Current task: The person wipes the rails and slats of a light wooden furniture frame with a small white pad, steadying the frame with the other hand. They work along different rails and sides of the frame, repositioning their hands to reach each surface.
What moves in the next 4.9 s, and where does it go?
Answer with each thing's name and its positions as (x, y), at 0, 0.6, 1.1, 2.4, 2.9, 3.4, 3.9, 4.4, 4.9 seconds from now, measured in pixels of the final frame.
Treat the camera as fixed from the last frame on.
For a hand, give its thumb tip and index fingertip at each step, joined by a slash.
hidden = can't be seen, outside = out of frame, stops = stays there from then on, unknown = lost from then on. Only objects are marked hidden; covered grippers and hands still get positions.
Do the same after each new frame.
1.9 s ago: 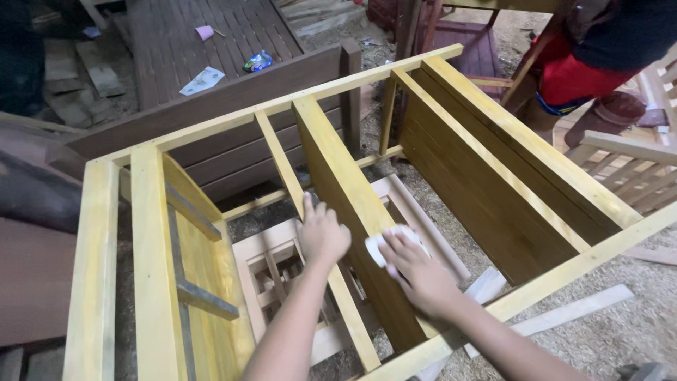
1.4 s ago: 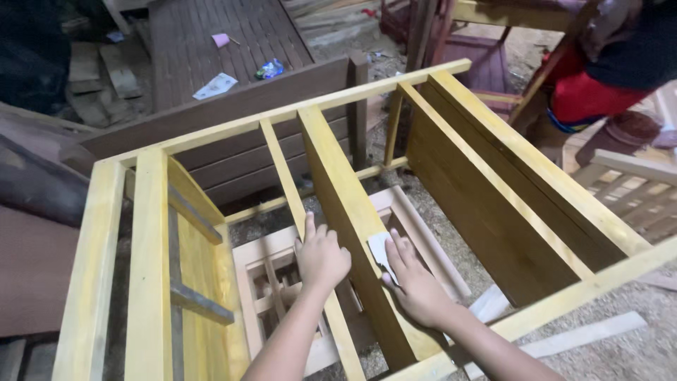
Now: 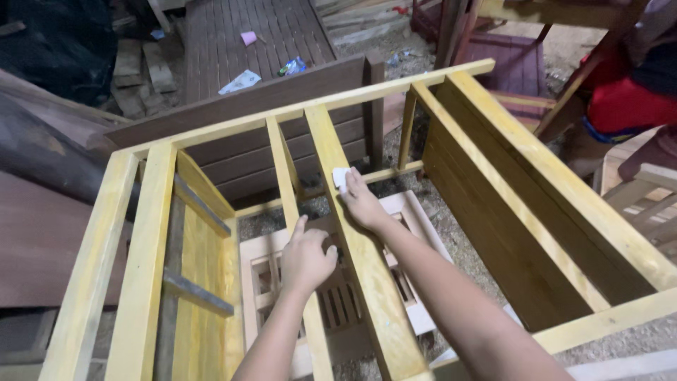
small white sanding pad: (342, 178) (342, 162) (338, 160) (369, 247) (381, 289) (384, 296) (387, 310) (384, 317) (360, 263)
left hand: (334, 250)/(327, 238) (333, 247)/(327, 235) (335, 250)/(329, 228) (327, 245)/(312, 220) (342, 294)/(325, 264) (341, 296)/(328, 273) stops
right hand: (342, 193)/(349, 173) (346, 175)/(343, 166) (341, 169)/(337, 154) (372, 265)/(376, 240) (383, 307)/(388, 272) (379, 310)/(386, 280) (382, 344)/(398, 303) (372, 345)/(393, 303) (363, 290)/(371, 259)

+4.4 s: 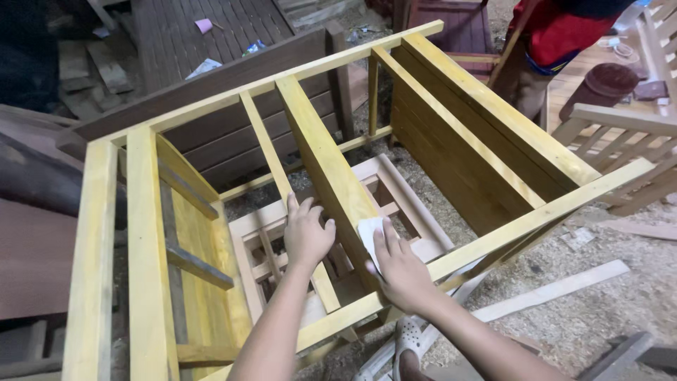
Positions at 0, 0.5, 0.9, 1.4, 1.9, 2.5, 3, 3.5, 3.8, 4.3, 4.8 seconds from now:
small white sanding pad: (371, 233) (346, 199) (350, 208) (355, 218) (351, 213) (343, 191) (351, 200) (355, 176) (357, 225) (378, 265) (363, 255)
left hand: (332, 223)/(323, 212) (331, 221)/(323, 211) (331, 225)/(321, 214) (329, 222)/(320, 213) (331, 225)/(321, 214) (329, 218)/(320, 213) (330, 220)/(318, 207) (343, 193)/(343, 177) (381, 237)/(378, 212) (413, 278)/(408, 252) (392, 257)/(387, 236)
right hand: (365, 255)/(377, 222) (351, 220)/(355, 195) (356, 232)/(358, 200) (361, 238)/(363, 212) (360, 230)/(360, 209) (350, 207)/(349, 188) (360, 214)/(357, 201) (398, 206)/(396, 183) (420, 238)/(416, 221) (421, 234)/(419, 222) (420, 235)/(420, 226)

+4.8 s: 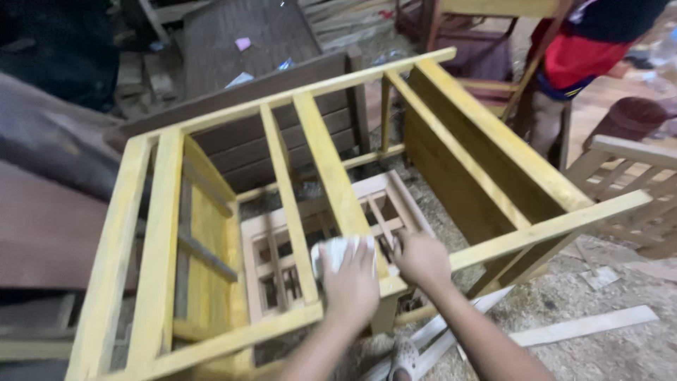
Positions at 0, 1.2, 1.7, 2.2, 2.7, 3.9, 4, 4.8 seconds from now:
small white sanding pad: (342, 255) (351, 259) (361, 261) (358, 255) (355, 231) (356, 270) (352, 283) (320, 156)
left hand: (368, 260)/(366, 240) (375, 261)/(372, 245) (386, 280)/(387, 257) (382, 275)/(383, 255) (383, 258)/(377, 261) (378, 295)/(376, 266) (375, 299)/(373, 274) (333, 162)/(332, 158)
right hand: (396, 242)/(398, 234) (401, 241)/(402, 234) (407, 239)/(406, 228) (407, 237)/(407, 225) (410, 237)/(410, 222) (404, 240)/(408, 228) (401, 240)/(407, 227) (363, 188)/(366, 181)

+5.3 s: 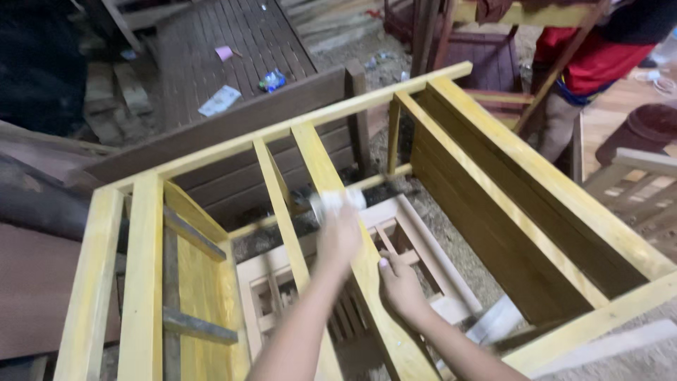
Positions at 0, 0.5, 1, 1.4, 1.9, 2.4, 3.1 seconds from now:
small white sanding pad: (337, 203) (333, 199) (340, 218) (362, 270) (363, 271) (358, 251) (330, 187)
left hand: (352, 218)/(350, 208) (349, 212)/(345, 205) (358, 240)/(355, 227) (386, 294)/(380, 270) (381, 305)/(383, 258) (381, 269)/(378, 243) (350, 197)/(346, 188)
right hand: (386, 259)/(381, 257) (380, 263)/(380, 262) (394, 251)/(390, 235) (403, 253)/(397, 235) (389, 267)/(397, 233) (377, 275)/(387, 234) (359, 289)/(366, 242)

